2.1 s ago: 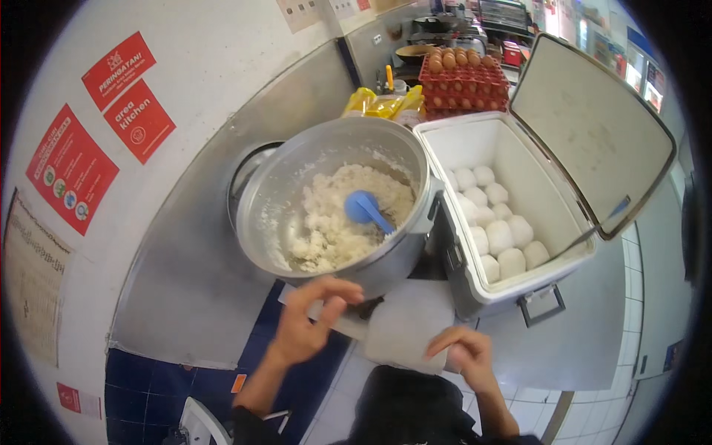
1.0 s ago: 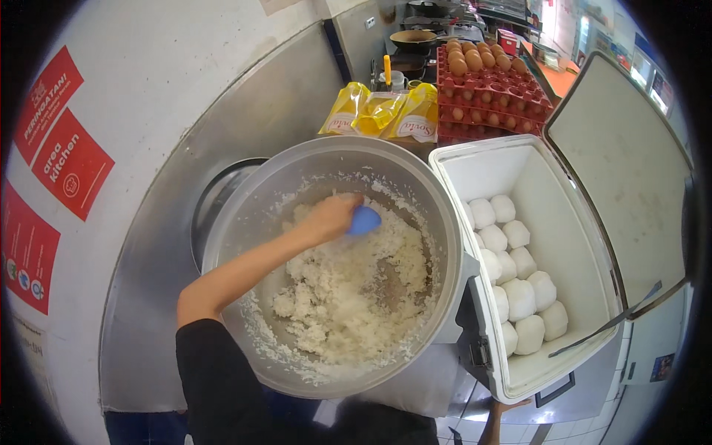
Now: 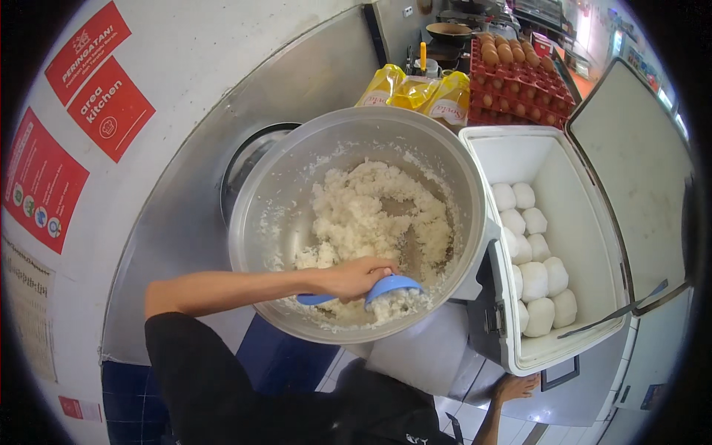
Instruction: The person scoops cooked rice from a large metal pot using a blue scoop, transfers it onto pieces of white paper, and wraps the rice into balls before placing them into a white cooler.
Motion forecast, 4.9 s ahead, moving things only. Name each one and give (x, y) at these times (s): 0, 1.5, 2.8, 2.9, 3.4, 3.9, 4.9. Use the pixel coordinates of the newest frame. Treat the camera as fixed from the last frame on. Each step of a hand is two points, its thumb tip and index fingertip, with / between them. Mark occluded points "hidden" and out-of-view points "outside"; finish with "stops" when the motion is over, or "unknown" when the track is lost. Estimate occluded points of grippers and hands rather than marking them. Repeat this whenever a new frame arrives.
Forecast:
blue plastic rice scoop: (378, 291) (391, 368) hidden hidden (429, 343) (346, 241) (344, 256)
left hand: (393, 272)/(398, 283) (399, 360)/(420, 368) (420, 375)/(418, 369) (422, 372)/(420, 365) (433, 361)/(429, 335) (371, 328)/(340, 276) (398, 368)/(400, 366)
right hand: (522, 369)/(539, 373) (480, 383)/(477, 383) (400, 339)/(400, 333) (406, 334)/(408, 330) (453, 371)/(458, 362) (423, 390)/(426, 377) (444, 383)/(442, 375)

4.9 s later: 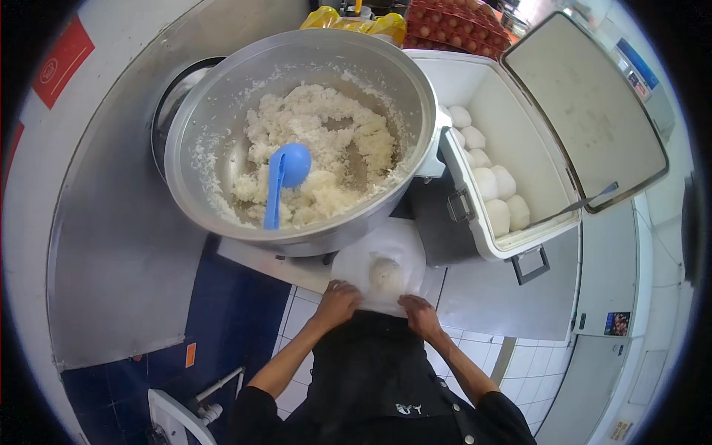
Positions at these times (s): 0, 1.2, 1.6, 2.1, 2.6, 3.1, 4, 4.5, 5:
white paper rice wrapper: (380, 267) (389, 270) (385, 289) (387, 288) (393, 277) (391, 284) (413, 259) (511, 169) hidden
left hand: (358, 298)/(359, 296) (384, 257)/(381, 249) (364, 297)/(364, 293) (366, 300)/(369, 290) (374, 285)/(381, 266) (375, 294)/(375, 281) (405, 273)/(401, 251) (450, 274)/(446, 220) (345, 315)/(332, 290)
right hand: (409, 307)/(405, 298) (408, 262)/(405, 253) (412, 302)/(410, 300) (404, 303)/(403, 295) (406, 279)/(412, 262) (405, 290)/(404, 284) (434, 259)/(424, 245) (513, 146)/(501, 145) (451, 129)/(465, 130)

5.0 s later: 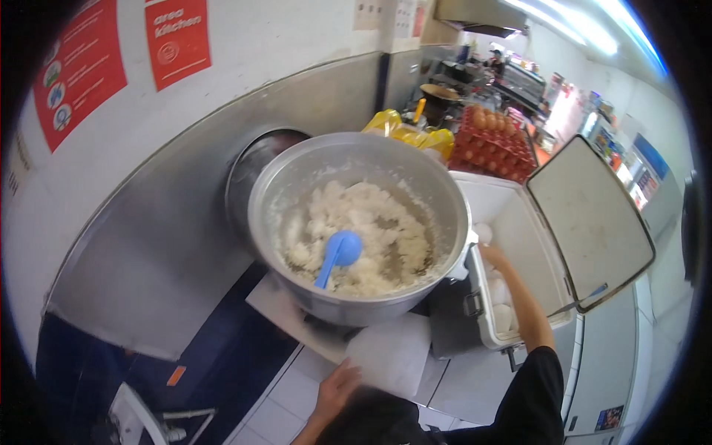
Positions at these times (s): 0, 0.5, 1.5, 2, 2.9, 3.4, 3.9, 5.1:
blue plastic rice scoop: (340, 251) (340, 251) (348, 210) (387, 278) (372, 271) (340, 284) (369, 254) (404, 354)
left hand: (355, 382)/(348, 358) (366, 382)/(366, 365) (344, 207)/(344, 203) (392, 267)/(389, 270) (388, 261)/(385, 275) (350, 278)/(347, 292) (383, 237)/(390, 244) (397, 369)/(392, 349)
right hand: (473, 244)/(485, 246) (465, 255)/(462, 246) (464, 235)/(461, 224) (466, 232)/(462, 224) (472, 233)/(470, 219) (468, 230)/(470, 212) (472, 229)/(472, 212) (370, 391)/(372, 382)

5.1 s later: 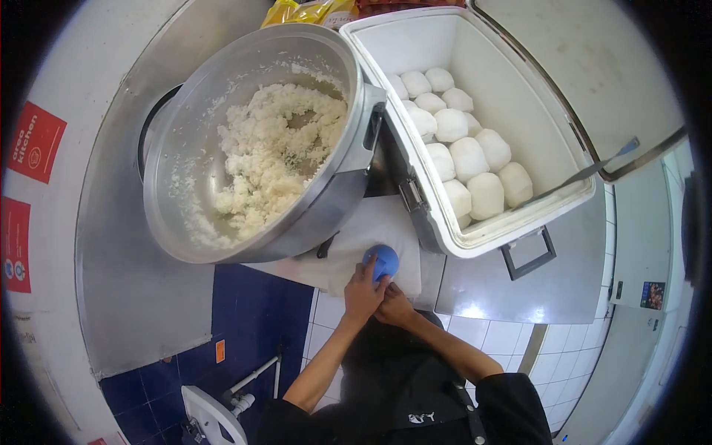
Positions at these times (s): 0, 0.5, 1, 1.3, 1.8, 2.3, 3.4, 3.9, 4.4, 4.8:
blue plastic rice scoop: (380, 263) (387, 263) (381, 254) (376, 239) (384, 260) (359, 250) (253, 178) stops
white paper rice wrapper: (376, 243) (376, 243) (376, 243) (376, 243) (376, 243) (376, 243) (382, 268) (387, 275) (382, 248) (392, 262)
left hand: (387, 277)/(374, 255) (391, 269)/(376, 248) (387, 258)/(371, 238) (384, 251)/(369, 229) (391, 277)/(381, 254) (355, 301)/(342, 274) (374, 305)/(374, 288) (369, 272)/(362, 273) (359, 239)/(362, 228) (380, 238)/(390, 226)
right hand: (372, 306)/(371, 295) (373, 311)/(373, 301) (366, 305)/(369, 298) (364, 294)/(368, 290) (397, 320)/(391, 308) (402, 308)/(401, 303) (410, 300)/(403, 290) (410, 268)/(418, 274) (399, 236)/(398, 222) (401, 242)/(395, 230)

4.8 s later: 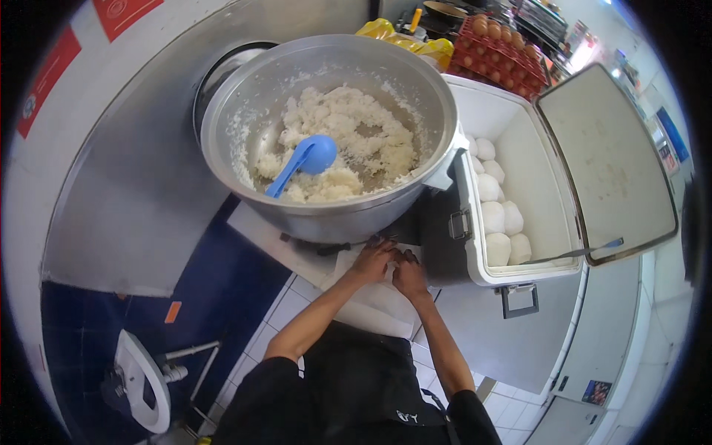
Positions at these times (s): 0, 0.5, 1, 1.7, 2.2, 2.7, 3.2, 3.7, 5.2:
blue plastic rice scoop: (310, 158) (310, 158) (310, 158) (310, 158) (310, 158) (310, 158) (310, 158) (310, 158) (360, 106)
white paper rice wrapper: (385, 285) (383, 290) (378, 293) (381, 292) (383, 290) (385, 291) (412, 275) (481, 281) hidden
left hand: (384, 260)/(397, 252) (365, 281)/(368, 277) (356, 300)/(362, 294) (365, 289)/(367, 274) (365, 293)/(368, 286) (376, 305)/(372, 283) (408, 286)/(406, 260) (437, 323)/(446, 275) (351, 100)/(351, 97)
right hand: (399, 271)/(398, 258) (405, 303)/(404, 299) (406, 311)/(400, 308) (395, 303)/(400, 296) (400, 298)/(404, 294) (395, 299)/(402, 289) (422, 284)/(425, 270) (460, 275)/(479, 258) (512, 156)/(515, 143)

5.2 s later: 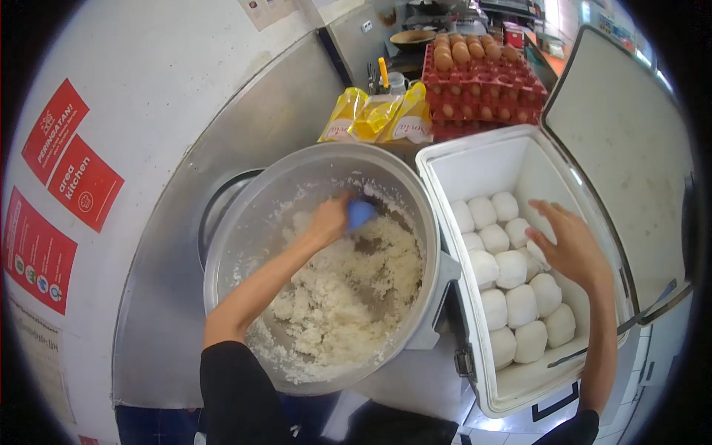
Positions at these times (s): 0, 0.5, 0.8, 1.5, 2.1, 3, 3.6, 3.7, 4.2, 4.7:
blue plastic rice scoop: (357, 214) (377, 307) (341, 332) (340, 331) (351, 322) (354, 315) (260, 273) (251, 285) (393, 426) (415, 389)
left hand: (348, 208)/(348, 202) (376, 290)/(384, 289) (349, 314)/(363, 320) (351, 311)/(364, 318) (361, 299)/(372, 307) (361, 291)/(375, 294) (256, 252)/(274, 268) (253, 262)/(269, 278) (383, 421)/(388, 399) (411, 390)/(408, 374)
right hand: (533, 235)/(535, 210) (544, 218)/(546, 192) (542, 224)/(544, 198) (540, 226)/(542, 206) (536, 226)/(539, 207) (568, 337)/(571, 325) (468, 402)/(464, 405) (454, 403)/(452, 406) (432, 411)/(433, 402) (446, 398)/(444, 393)

